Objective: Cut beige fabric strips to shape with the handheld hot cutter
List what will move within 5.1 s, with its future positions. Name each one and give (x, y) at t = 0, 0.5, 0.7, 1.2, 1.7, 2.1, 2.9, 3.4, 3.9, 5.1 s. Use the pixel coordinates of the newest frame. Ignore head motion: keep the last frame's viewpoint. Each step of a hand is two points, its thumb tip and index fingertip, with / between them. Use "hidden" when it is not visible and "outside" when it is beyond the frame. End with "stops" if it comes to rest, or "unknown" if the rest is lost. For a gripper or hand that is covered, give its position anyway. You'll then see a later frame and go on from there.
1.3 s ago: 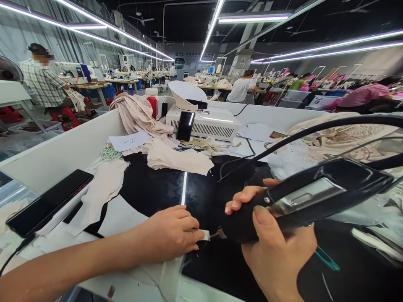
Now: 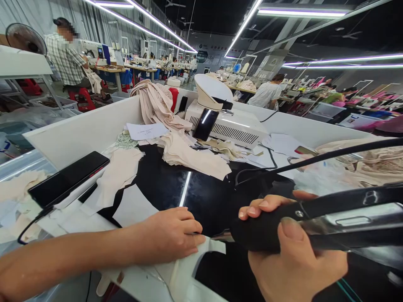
black handheld hot cutter: (321, 225) (335, 231) (341, 232) (338, 243) (350, 250) (358, 266) outside outside (338, 272) (320, 214)
beige fabric piece: (179, 267) (179, 265) (180, 267) (178, 267) (178, 267) (179, 271) (172, 220) stops
left hand: (198, 242)/(193, 244) (197, 242)/(193, 244) (198, 243)/(195, 243) (198, 242)/(196, 243) (198, 242)/(197, 242) (175, 234)/(192, 242) (173, 238)/(185, 248) outside/(206, 252) outside/(204, 251) outside/(205, 255)
right hand: (270, 202)/(292, 193) (282, 206)/(309, 198) (284, 207)/(310, 199) (280, 216)/(300, 205) (295, 220)/(316, 210) (282, 227)/(319, 219) (285, 254)/(325, 251) (292, 268)/(315, 250) (293, 234)/(316, 221) (255, 197)/(279, 191)

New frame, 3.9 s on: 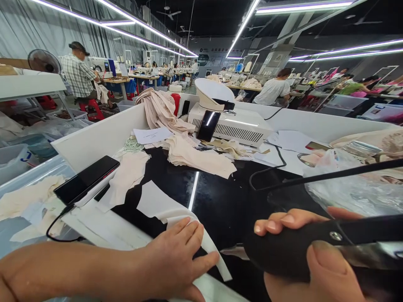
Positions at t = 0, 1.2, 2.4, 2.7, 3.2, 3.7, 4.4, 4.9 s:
black handheld hot cutter: (334, 253) (312, 201) (301, 203) (300, 208) (303, 200) (361, 251) (373, 270) (359, 272)
beige fabric piece: (176, 216) (179, 218) (185, 223) (184, 221) (184, 219) (199, 233) (197, 229) (198, 227)
left hand: outside/(213, 249) outside/(213, 253) (202, 296)/(207, 253) (199, 290)/(206, 250) (194, 255)/(203, 240) (191, 243)/(186, 240) (219, 268)/(212, 276) (210, 255)/(214, 259)
right hand: (289, 220)/(315, 209) (252, 188)/(277, 183) (245, 189)/(274, 182) (251, 191)/(278, 182) (250, 187)/(277, 180) (302, 224)/(320, 208) (307, 235)/(334, 223) (307, 245)/(336, 226)

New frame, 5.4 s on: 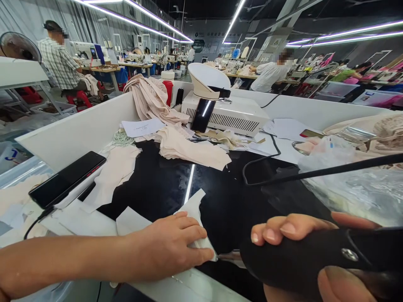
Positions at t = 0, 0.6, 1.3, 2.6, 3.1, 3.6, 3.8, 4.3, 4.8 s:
black handheld hot cutter: (340, 262) (331, 242) (322, 231) (308, 211) (308, 212) (308, 213) (306, 217) (299, 208) (292, 196)
beige fabric piece: (192, 226) (195, 231) (195, 235) (195, 237) (192, 256) (186, 252) (187, 252) (190, 251) (190, 251)
left hand: (199, 249)/(208, 254) (200, 249)/(211, 255) (203, 269)/(212, 255) (193, 252)/(198, 239) (199, 247)/(193, 232) (190, 223)/(193, 221) (187, 230)/(195, 225) (187, 236)/(194, 228) (188, 236)/(195, 229)
right hand: (304, 242)/(321, 216) (274, 214)/(303, 199) (262, 205)/(288, 190) (247, 190)/(277, 176) (245, 193)/(274, 180) (254, 194)/(279, 182) (247, 193)/(276, 180) (240, 186)/(269, 173) (235, 174)/(261, 165)

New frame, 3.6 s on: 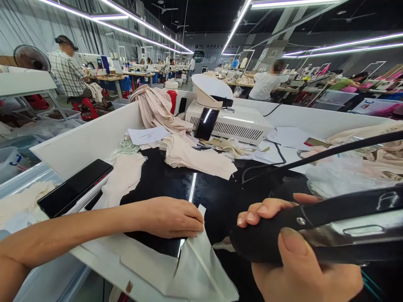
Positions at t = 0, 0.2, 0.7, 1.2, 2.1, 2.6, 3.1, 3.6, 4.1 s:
black handheld hot cutter: (324, 230) (322, 234) (314, 224) (304, 210) (378, 190) hidden hidden hidden hidden
beige fabric piece: (195, 268) (196, 269) (199, 267) (199, 268) (195, 237) (221, 228) (200, 160) stops
left hand: (198, 237)/(200, 235) (195, 244)/(203, 238) (196, 251)/(202, 242) (197, 251)/(203, 243) (199, 220)/(197, 224) (209, 206)/(196, 197) (181, 129)/(177, 134) (181, 134)/(179, 136) (191, 135)/(194, 135)
right hand: (273, 211)/(295, 198) (264, 210)/(291, 196) (254, 201)/(283, 187) (249, 188)/(274, 179) unknown

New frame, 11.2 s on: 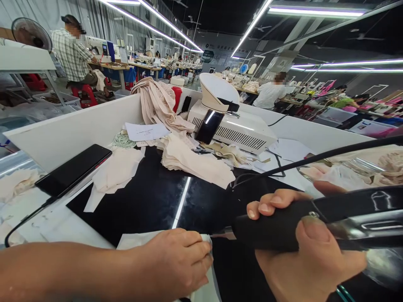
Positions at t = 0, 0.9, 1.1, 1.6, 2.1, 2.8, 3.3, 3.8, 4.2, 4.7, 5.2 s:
black handheld hot cutter: (327, 224) (330, 223) (329, 222) (328, 221) (326, 221) (324, 223) (365, 252) outside hidden hidden hidden
beige fabric piece: (173, 260) (169, 260) (168, 260) (168, 260) (168, 260) (168, 260) (152, 238) (185, 250) (160, 236) (158, 234) (158, 235)
left hand: (214, 272)/(208, 259) (205, 267)/(205, 256) (205, 270)/(203, 256) (203, 268)/(202, 253) (207, 267)/(204, 253) (206, 265)/(202, 253) (205, 255)/(203, 245) (197, 237)/(197, 228) outside/(216, 284) outside/(212, 280) outside/(211, 281)
right hand: (285, 202)/(310, 184) (284, 205)/(303, 186) (282, 202)/(302, 186) (278, 203)/(305, 185) (271, 198)/(302, 186) (274, 201)/(297, 185) unknown

